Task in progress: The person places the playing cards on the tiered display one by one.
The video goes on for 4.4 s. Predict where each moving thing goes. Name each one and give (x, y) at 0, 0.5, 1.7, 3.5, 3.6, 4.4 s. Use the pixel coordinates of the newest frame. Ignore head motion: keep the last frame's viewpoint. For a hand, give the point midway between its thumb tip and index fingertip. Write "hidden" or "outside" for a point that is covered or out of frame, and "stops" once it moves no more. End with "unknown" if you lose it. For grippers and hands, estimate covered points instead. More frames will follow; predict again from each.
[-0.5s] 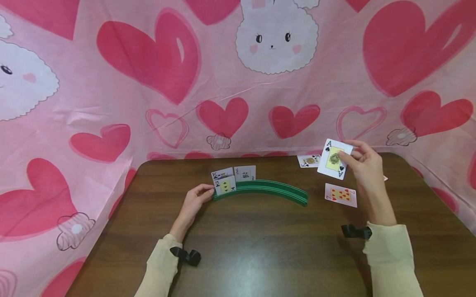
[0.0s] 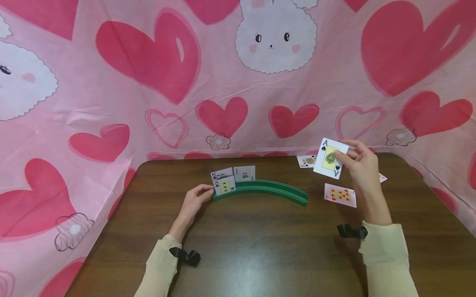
ace of spades card: (331, 158) (325, 158) (280, 169) (253, 182) stops
right hand: (339, 147) (334, 146) (289, 155) (260, 178) stops

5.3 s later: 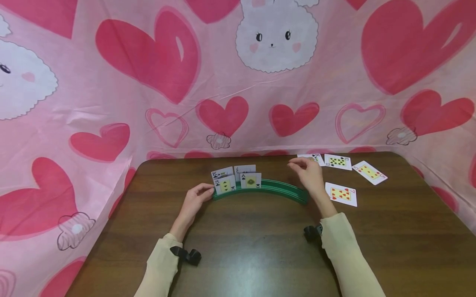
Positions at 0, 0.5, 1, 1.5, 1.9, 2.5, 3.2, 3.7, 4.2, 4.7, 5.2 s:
king of spades card: (312, 158) (312, 158) (311, 160) (296, 176) (293, 178) (299, 179) (336, 158) (332, 154) (329, 152) (322, 151) (316, 149)
right hand: (290, 163) (301, 168) (304, 170) (310, 162) (298, 177) (308, 183) (334, 159) (337, 153) (336, 154) (329, 151) (322, 152)

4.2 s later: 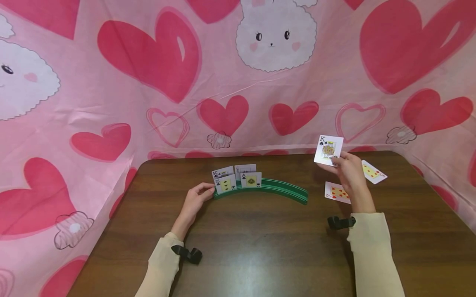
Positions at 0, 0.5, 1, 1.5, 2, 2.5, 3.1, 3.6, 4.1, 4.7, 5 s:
king of spades card: (329, 151) (322, 149) (316, 147) (312, 150) (306, 153) (299, 155) (291, 161) (285, 164) (277, 168) (273, 170) (272, 170)
right hand: (335, 152) (329, 150) (322, 150) (319, 148) (315, 149) (306, 153) (295, 159) (288, 163) (280, 169) (277, 172) (277, 172)

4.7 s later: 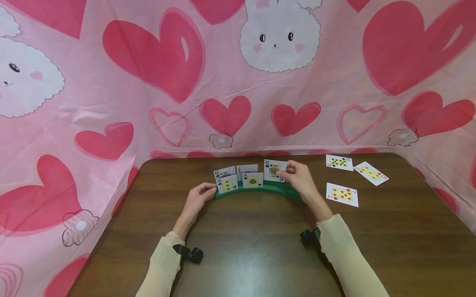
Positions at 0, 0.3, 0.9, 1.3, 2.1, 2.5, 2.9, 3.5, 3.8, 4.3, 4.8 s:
right hand: (279, 172) (279, 172) (278, 170) (279, 168) (279, 168) (279, 169) (278, 171) (276, 172) (285, 168) (325, 165) (339, 169)

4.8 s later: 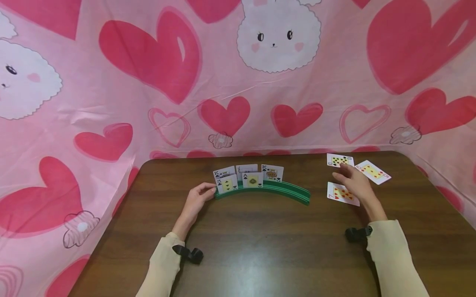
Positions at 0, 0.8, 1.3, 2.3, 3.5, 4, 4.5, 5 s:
ten of spades card: (340, 161) (327, 172) (319, 179) (312, 188) (302, 176) (305, 174) (306, 171) (306, 169)
right hand: (340, 169) (333, 166) (320, 176) (315, 178) (312, 172) (315, 168) (317, 164) (317, 161)

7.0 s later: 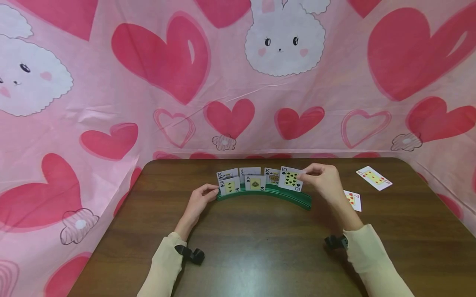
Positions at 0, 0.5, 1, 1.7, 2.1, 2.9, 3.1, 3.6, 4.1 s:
ten of spades card: (292, 179) (285, 183) (283, 185) (280, 186) stops
right hand: (300, 175) (293, 180) (290, 182) (288, 183) (287, 185) (286, 186) (286, 186) (321, 185) (347, 190)

